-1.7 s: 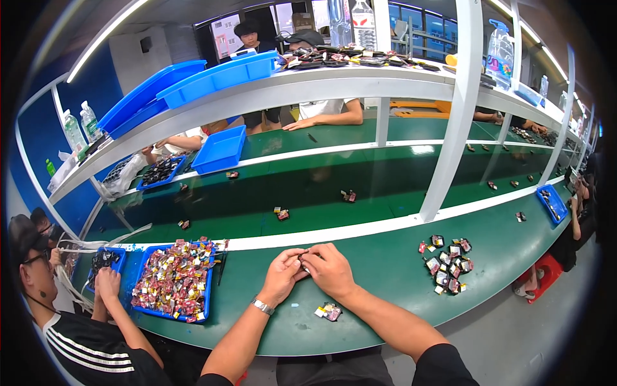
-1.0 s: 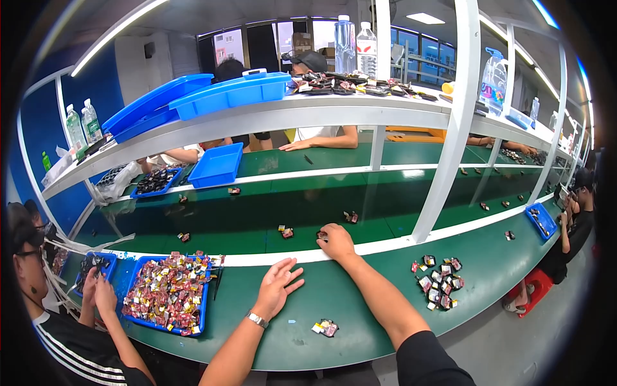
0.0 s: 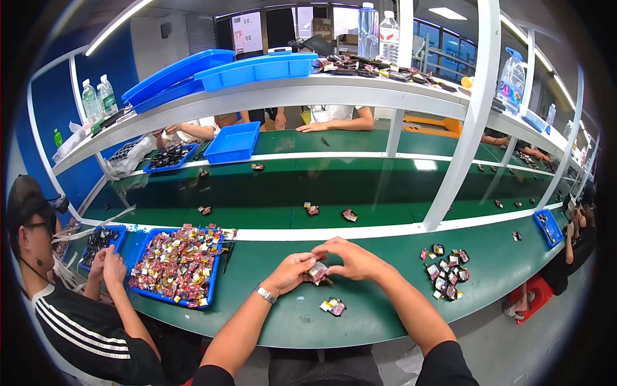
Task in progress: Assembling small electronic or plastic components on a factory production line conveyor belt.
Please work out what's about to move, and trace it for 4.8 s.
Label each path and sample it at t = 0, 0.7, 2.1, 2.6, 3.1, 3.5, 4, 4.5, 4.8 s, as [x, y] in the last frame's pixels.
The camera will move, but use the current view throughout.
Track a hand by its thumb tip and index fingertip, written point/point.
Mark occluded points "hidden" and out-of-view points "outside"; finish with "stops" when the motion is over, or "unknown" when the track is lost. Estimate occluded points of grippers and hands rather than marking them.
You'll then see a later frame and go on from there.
small black casing with red circuit board: [317, 272] [319, 257] [324, 255] [324, 254] [327, 250] [327, 250] [325, 252] [319, 229] [315, 210]
left hand: [314, 257]/[325, 255] [312, 257]/[317, 252] [310, 259]/[316, 252] [312, 260]/[317, 253] [310, 260]/[314, 251] [310, 258]/[314, 250] [312, 258]/[315, 250] [298, 248]/[296, 236] [302, 252]/[304, 242]
right hand: [331, 271]/[318, 252] [322, 269]/[323, 264] [317, 266]/[316, 260] [318, 267]/[315, 260] [317, 266]/[314, 258] [320, 262]/[318, 255] [320, 261]/[319, 256] [312, 237]/[313, 226] [319, 216]/[326, 205]

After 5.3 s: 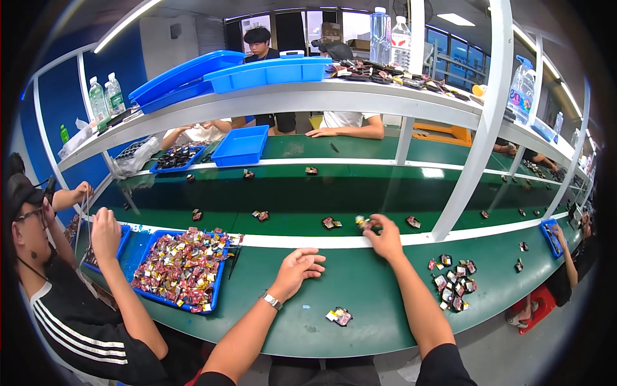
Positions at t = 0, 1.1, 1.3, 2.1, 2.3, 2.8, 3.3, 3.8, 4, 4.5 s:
small black casing with red circuit board: [367, 224] [330, 259] [336, 258] [348, 260] [349, 260] [348, 260] [345, 261] [344, 260] [345, 258] [352, 259]
left hand: [312, 258]/[317, 252] [317, 265]/[322, 255] [321, 267]/[325, 256] [322, 271]/[327, 260] [320, 269]/[325, 260] [319, 268]/[324, 260] stops
right hand: [367, 234]/[372, 219] [330, 271]/[326, 263] [331, 272]/[328, 266] [329, 275]/[329, 271] [329, 273]/[329, 270] [328, 275]/[327, 272] [326, 274]/[325, 269] [324, 274]/[321, 267] [324, 273]/[320, 266] [327, 268]/[325, 262]

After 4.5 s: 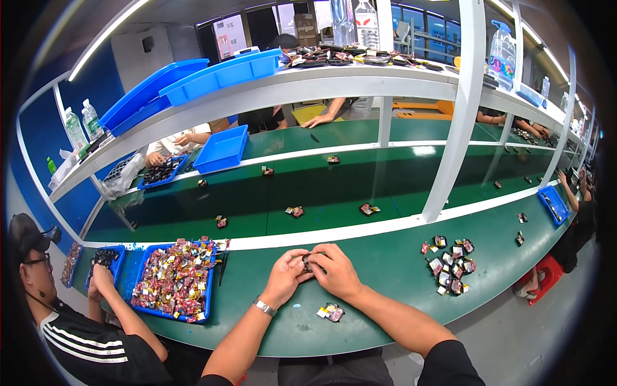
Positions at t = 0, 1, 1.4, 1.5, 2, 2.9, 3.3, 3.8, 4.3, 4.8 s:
small black casing with red circuit board: [308, 262] [318, 271] [331, 214] [335, 212] [356, 208] stops
small black casing with red circuit board: [296, 210] [296, 210] [296, 210] [296, 210] [311, 211] [305, 266] [304, 266] [307, 266] [305, 264] [303, 260]
right hand: [313, 265]/[310, 258] [312, 264]/[312, 258] [341, 207]/[344, 204] [346, 203]/[349, 201] [322, 216]/[329, 202] [322, 270]/[315, 262] [315, 268]/[313, 264] [315, 270]/[314, 267] [311, 270]/[308, 264] [310, 269]/[305, 261]

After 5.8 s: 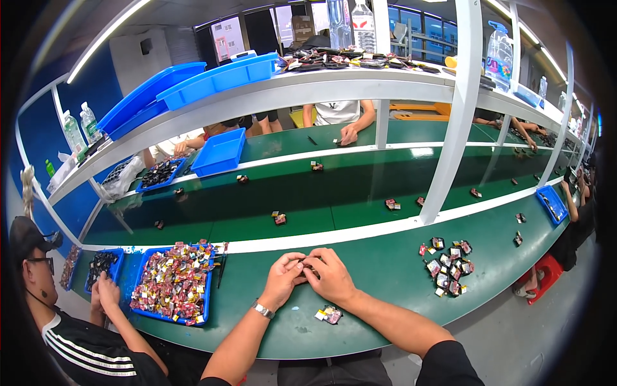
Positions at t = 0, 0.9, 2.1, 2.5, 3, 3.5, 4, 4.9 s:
small black casing with red circuit board: [305, 265] [319, 263] [328, 231] [407, 205] stops
small black casing with red circuit board: [279, 218] [279, 218] [279, 218] [295, 216] [281, 279] [290, 272] [289, 270] [300, 274]
right hand: [308, 269]/[308, 261] [311, 265]/[312, 259] [332, 224]/[334, 223] [311, 214]/[324, 206] [320, 269]/[307, 248] [313, 265]/[310, 257] [316, 269]/[314, 265] [313, 275]/[312, 270]

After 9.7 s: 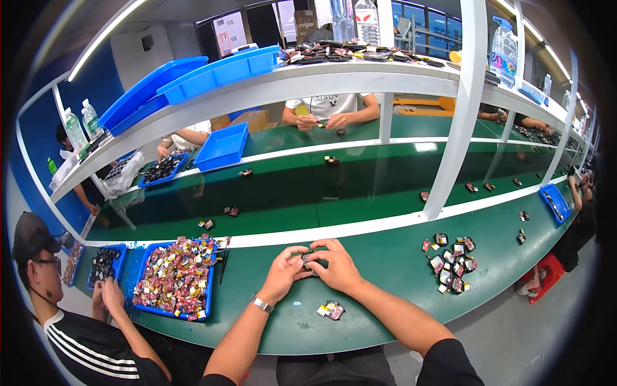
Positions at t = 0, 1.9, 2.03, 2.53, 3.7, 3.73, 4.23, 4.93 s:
small black casing with red circuit board: [308, 260] [304, 261] [304, 262] [304, 262] [347, 192] [342, 189] [360, 207] [360, 207]
small black casing with red circuit board: [231, 210] [231, 210] [231, 210] [231, 210] [231, 210] [231, 210] [269, 210] [292, 273]
left hand: [302, 259]/[306, 251] [300, 260]/[303, 250] [300, 260]/[303, 251] [300, 261]/[303, 252] [288, 253]/[291, 246] [287, 253]/[290, 246] [285, 248]/[287, 245] [301, 257]/[308, 243]
right hand: [311, 265]/[310, 260] [309, 263]/[309, 256] [309, 262]/[309, 256] [308, 261]/[309, 257] [340, 198]/[345, 193] [338, 194]/[343, 188] [288, 217]/[293, 196] [316, 264]/[309, 253]

